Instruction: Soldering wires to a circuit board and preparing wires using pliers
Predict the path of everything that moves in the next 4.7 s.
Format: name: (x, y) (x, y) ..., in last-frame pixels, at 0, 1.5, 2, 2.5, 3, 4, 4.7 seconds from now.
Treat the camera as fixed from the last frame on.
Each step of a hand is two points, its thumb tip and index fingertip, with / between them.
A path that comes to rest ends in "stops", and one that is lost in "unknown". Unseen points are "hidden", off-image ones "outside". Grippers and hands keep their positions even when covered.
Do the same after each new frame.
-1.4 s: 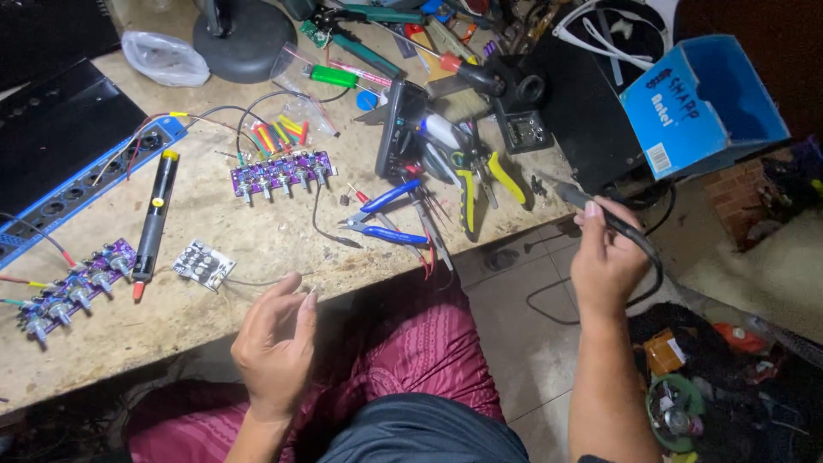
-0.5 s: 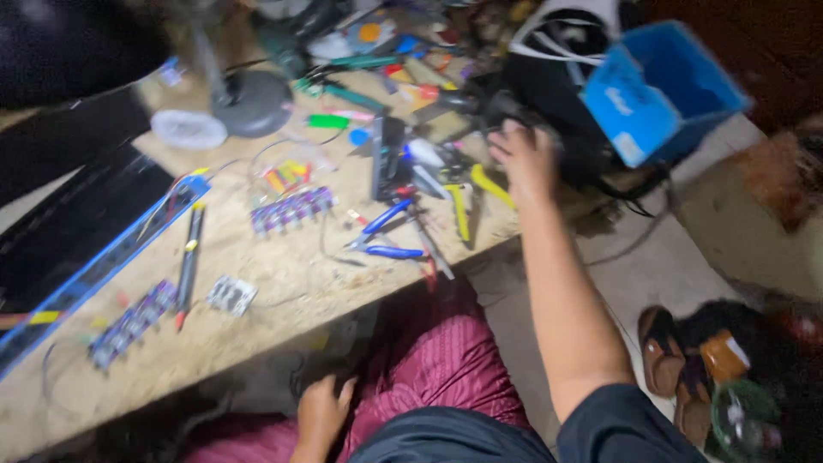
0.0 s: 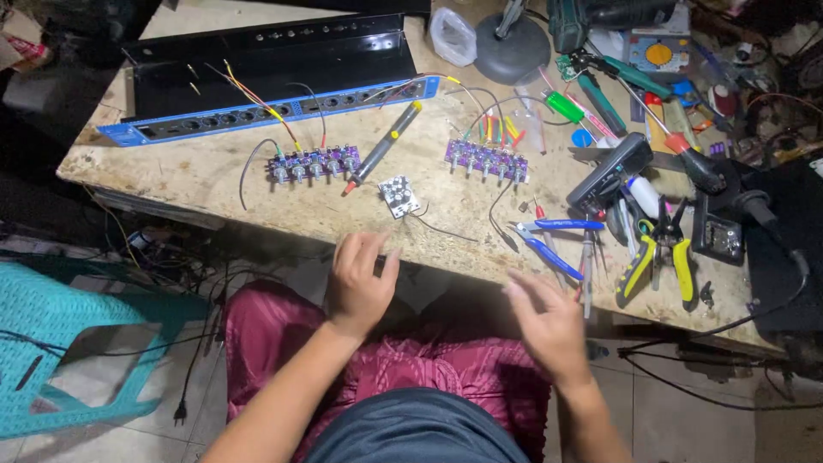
small white circuit board: (399, 197) (412, 265) (406, 251) (407, 218) stops
yellow-sleeved wires with white connector: (270, 112) (270, 112) (270, 112) (270, 112) (270, 112) (284, 121) (444, 221)
left hand: (396, 248)/(391, 232) (397, 252)/(390, 239) (380, 237)/(376, 235) (374, 209)/(375, 201) (301, 220)/(286, 203) (290, 180)/(284, 171) (359, 275)/(351, 258)
right hand: (510, 292)/(507, 272) (415, 277)/(418, 250) (389, 276)/(408, 224) (396, 236)/(409, 189) (318, 152)/(311, 135) (312, 147)/(313, 145) (426, 264)/(431, 263)

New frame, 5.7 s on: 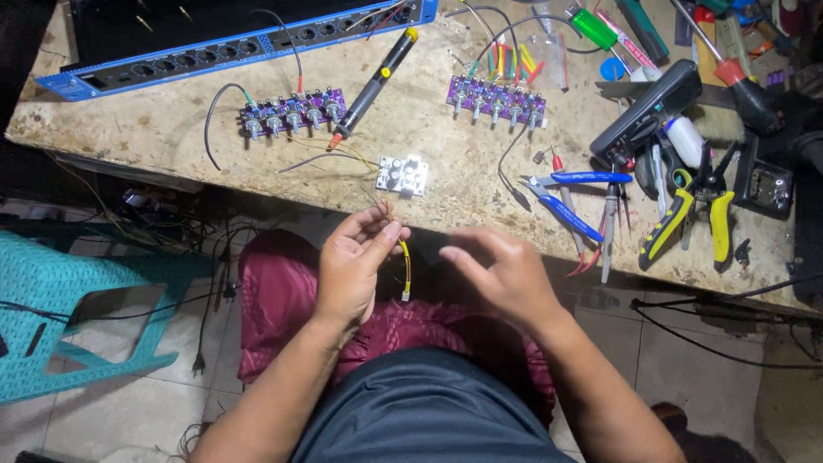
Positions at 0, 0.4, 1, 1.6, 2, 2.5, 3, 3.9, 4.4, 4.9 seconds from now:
small white circuit board: (403, 176) (411, 153) stops
yellow-sleeved wires with white connector: (404, 251) (380, 244) (395, 226) (396, 230) (411, 242) (415, 249) (403, 253) (412, 230) (414, 225) (421, 224)
yellow-handled wire stripper: (702, 198) (702, 198) (702, 198) (702, 198) (702, 198) (702, 198) (702, 198) (702, 198) (703, 201) (734, 193)
left hand: (397, 227)/(390, 208) (380, 223)/(373, 208) (395, 202)/(389, 192) (396, 207)/(392, 197) (408, 212)/(406, 197) (418, 223)/(415, 203) (408, 222)/(410, 211) (414, 228)/(420, 219) (412, 225)/(423, 217) (418, 227)/(424, 231)
right hand: (448, 250)/(447, 233) (397, 173)/(410, 130) (465, 182)/(470, 175) (473, 184)/(481, 176) (433, 240)/(433, 229) (415, 266)/(410, 252) (404, 273)/(400, 263) (410, 277)/(406, 267) (678, 210)/(702, 208) (688, 224)/(719, 217)

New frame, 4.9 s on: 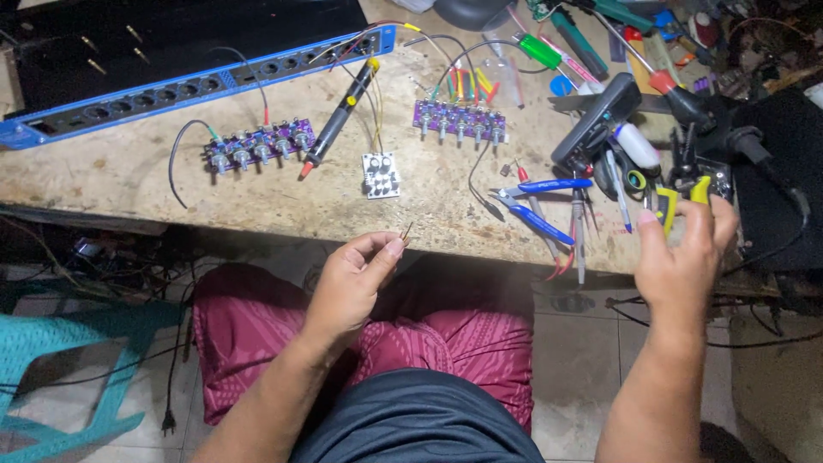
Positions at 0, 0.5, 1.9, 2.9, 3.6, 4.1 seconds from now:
yellow-sleeved wires with white connector: (401, 242) (406, 251) (408, 265) (406, 266) stops
yellow-handled wire stripper: (683, 188) (456, 283) (437, 285) (436, 289) stops
left hand: (399, 246)/(405, 249) (404, 253)/(412, 248) (408, 265)/(407, 262) (404, 266)/(406, 264) (400, 268)/(403, 267) (397, 271)/(401, 269)
right hand: (649, 219)/(674, 210) (463, 314)/(457, 258) (442, 311)/(427, 267) (439, 311)/(424, 268) (442, 313)/(425, 280) (444, 311)/(429, 278)

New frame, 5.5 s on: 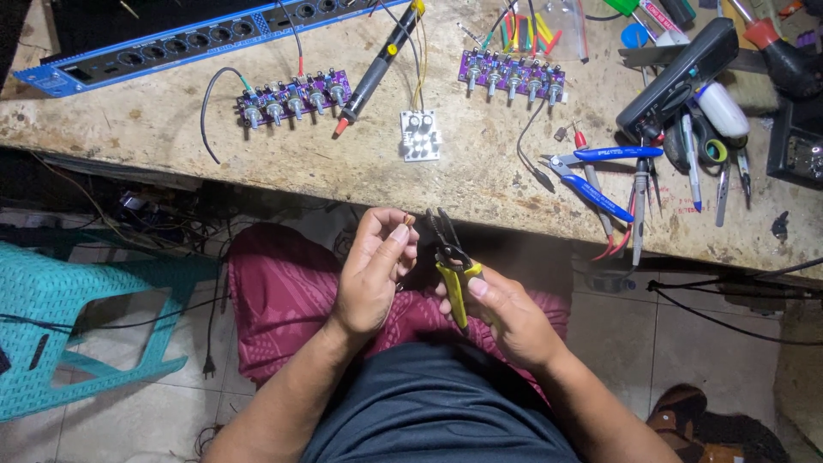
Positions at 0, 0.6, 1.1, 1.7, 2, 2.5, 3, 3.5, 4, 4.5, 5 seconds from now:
yellow-sleeved wires with white connector: (408, 226) (406, 256) (419, 244) (432, 238) (434, 246) (418, 240) (412, 227) (418, 225) (423, 224) stops
yellow-handled wire stripper: (455, 264) (474, 246) (460, 251) (471, 248) (467, 251) (459, 260) (470, 257) (466, 260) (467, 264) (466, 268) (472, 270)
left hand: (402, 230)/(408, 220) (388, 199)/(394, 198) (405, 202)/(406, 201) (427, 221)/(416, 206) (428, 222)/(423, 209) (436, 229)/(439, 223) (428, 228)/(430, 222) (441, 225)/(437, 228) stops
right hand: (475, 285)/(449, 257) (447, 279)/(451, 260) (428, 279)/(434, 263) (442, 277)/(447, 251) (439, 282)/(445, 254) (432, 286)/(434, 265) (471, 273)/(455, 267) (472, 278)/(454, 273) (468, 282)/(454, 285) (479, 283)/(457, 292) (490, 280)/(451, 295)

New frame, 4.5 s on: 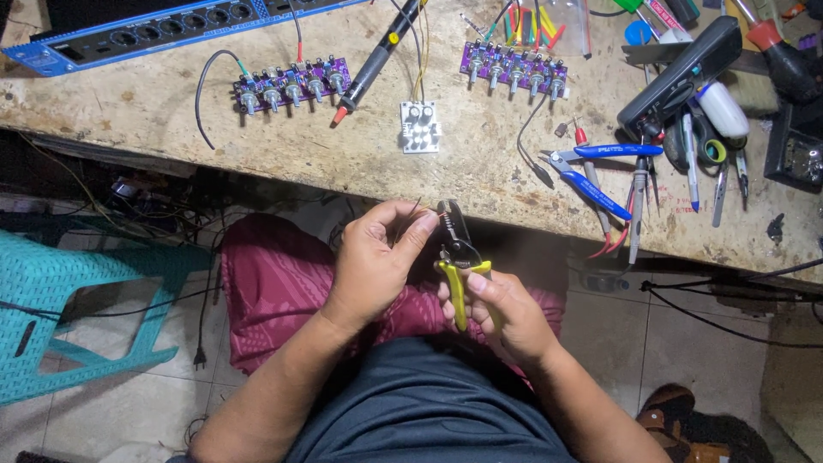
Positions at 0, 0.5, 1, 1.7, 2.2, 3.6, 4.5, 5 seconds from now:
yellow-sleeved wires with white connector: (418, 216) (424, 217) (439, 228) (436, 224) (432, 223) (424, 229) (391, 257) (396, 239)
left hand: (433, 217)/(432, 218) (438, 220)/(437, 221) (446, 229)/(445, 226) (437, 226)/(438, 225) (437, 227)/(437, 226) (456, 241)/(421, 256) (424, 210)/(383, 237) (397, 204)/(423, 205)
right hand: (474, 277)/(452, 287) (485, 275)/(446, 289) (481, 279)/(449, 289) (463, 287)/(450, 298) (464, 287)/(451, 280) (459, 291)/(470, 268) (479, 268)/(474, 291) (469, 270)/(471, 294)

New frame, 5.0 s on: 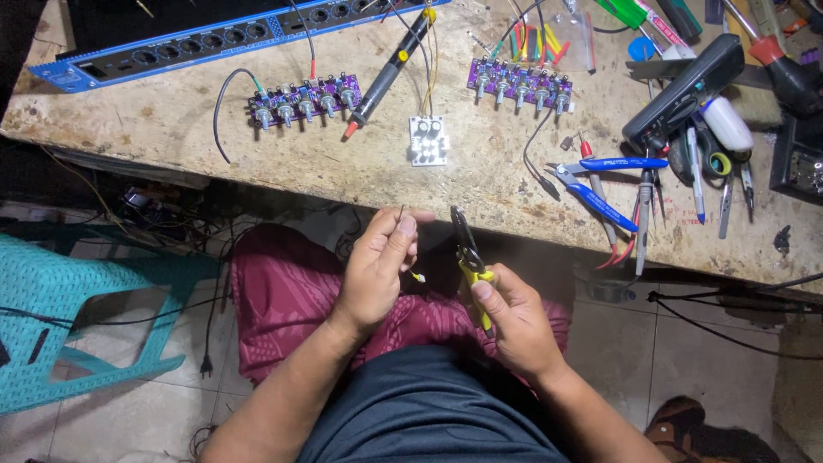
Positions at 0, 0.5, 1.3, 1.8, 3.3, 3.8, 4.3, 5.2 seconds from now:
yellow-sleeved wires with white connector: (406, 251) (411, 230) (414, 226) (426, 224) (434, 226) (432, 226) (431, 226) (397, 229)
left hand: (408, 217)/(433, 218) (419, 232)/(415, 211) (412, 218)/(414, 215) (415, 219)/(415, 219) (433, 229)/(434, 231) (435, 227)/(430, 229) (430, 229)/(432, 233) (434, 238)/(384, 255)
right hand: (479, 282)/(480, 305) (478, 278)/(476, 304) (481, 274)/(467, 289) (492, 279)/(474, 290) (465, 293)/(469, 312) (463, 285)/(462, 313) (464, 281)/(477, 308) (481, 279)/(474, 301)

